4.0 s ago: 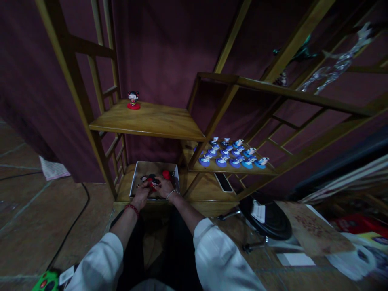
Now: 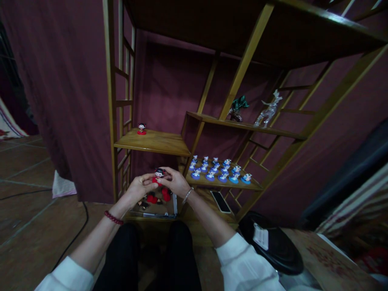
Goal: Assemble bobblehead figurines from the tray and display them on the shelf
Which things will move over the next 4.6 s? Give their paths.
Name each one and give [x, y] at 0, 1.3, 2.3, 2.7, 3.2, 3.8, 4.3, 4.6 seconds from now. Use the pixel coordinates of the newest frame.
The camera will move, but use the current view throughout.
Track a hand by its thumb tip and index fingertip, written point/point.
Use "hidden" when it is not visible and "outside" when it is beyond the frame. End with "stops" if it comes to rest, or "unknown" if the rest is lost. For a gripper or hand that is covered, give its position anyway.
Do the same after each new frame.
red-based girl bobblehead figurine: [158, 175] [158, 162] [157, 143] [158, 138] [157, 132] [156, 130] stops
left hand: [160, 185]/[158, 176] [159, 169]/[158, 161] [153, 151]/[152, 148] [153, 147]/[155, 142] [162, 148]/[159, 139] [165, 143]/[160, 141] stops
right hand: [157, 181]/[157, 170] [159, 170]/[158, 161] [157, 152]/[158, 143] [157, 145]/[159, 138] [157, 139]/[157, 133] [157, 135]/[157, 130] stops

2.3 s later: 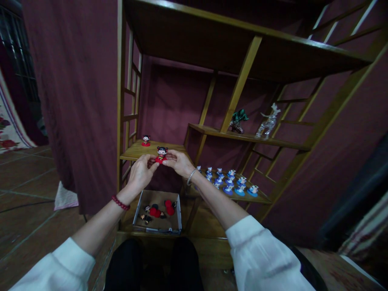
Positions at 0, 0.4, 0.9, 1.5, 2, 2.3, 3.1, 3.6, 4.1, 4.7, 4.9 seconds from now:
red-based girl bobblehead figurine: [161, 155] [162, 150] [161, 144] stops
left hand: [158, 163]/[157, 160] [157, 159]/[159, 154] [166, 160]/[163, 151] [169, 155]/[164, 153] [170, 154]/[164, 150] stops
right hand: [161, 164]/[163, 155] [162, 157]/[163, 150] [161, 151]/[161, 144] [160, 147]/[161, 141] [159, 147]/[159, 142] [159, 147]/[159, 142] [161, 147]/[160, 144] [159, 145]/[159, 140] stops

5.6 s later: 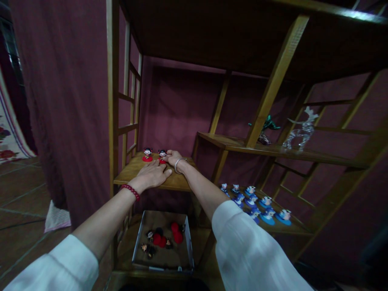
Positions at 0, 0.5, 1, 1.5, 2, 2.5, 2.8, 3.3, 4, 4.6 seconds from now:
left hand: [172, 171]/[166, 166] [172, 171]/[165, 164] [171, 170]/[165, 166] [170, 169]/[165, 164] [170, 167]/[165, 166] [170, 168]/[166, 166] [170, 168]/[165, 166] [165, 169]/[163, 166] [163, 167]/[160, 169] [166, 175]/[167, 175]
right hand: [163, 159]/[162, 157] [161, 160]/[161, 156] [163, 160]/[163, 157] [162, 160]/[162, 157] [162, 160]/[160, 155] [161, 160]/[160, 154] [161, 160]/[160, 154] [164, 161]/[163, 156] [168, 166]/[167, 160] [166, 176]/[162, 173]

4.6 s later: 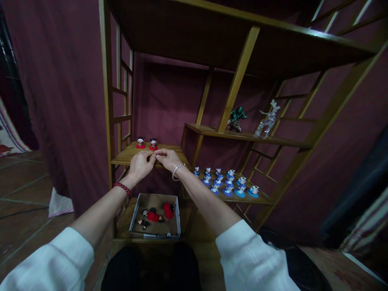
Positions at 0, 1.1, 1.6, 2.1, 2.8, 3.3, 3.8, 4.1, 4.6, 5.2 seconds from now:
left hand: [154, 155]/[156, 156] [155, 186]/[157, 188] [154, 206]/[155, 209] [150, 230]/[154, 226] [151, 232]/[153, 230] [152, 232]/[152, 236] [151, 232]/[153, 235] [149, 231]/[152, 230] [149, 231]/[152, 229] [150, 231]/[151, 234]
right hand: [156, 157]/[152, 154] [159, 186]/[153, 183] [158, 208]/[151, 207] [156, 225]/[150, 223] [159, 226]/[155, 226] [162, 224]/[158, 222] [161, 222]/[158, 216] [163, 223]/[158, 218] unknown

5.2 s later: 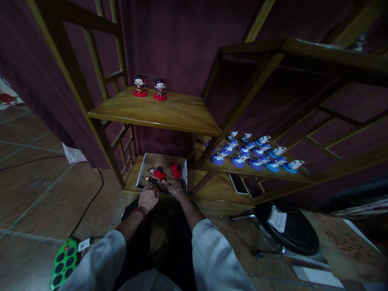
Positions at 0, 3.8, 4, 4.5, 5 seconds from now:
black-haired bobblehead head: [180, 168] hidden [176, 172] stops

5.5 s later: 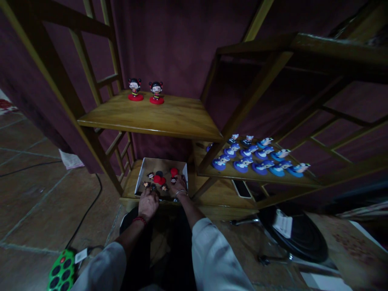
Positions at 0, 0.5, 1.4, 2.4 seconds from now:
black-haired bobblehead head: [173, 180] [168, 184] [161, 188] [156, 190]
left hand: [156, 195]/[157, 196] [156, 196]/[158, 197] [155, 196]/[155, 187] [154, 195]/[153, 189]
right hand: [173, 183]/[174, 177] [167, 186]/[168, 182] [160, 189]/[159, 185] [158, 194]/[156, 188]

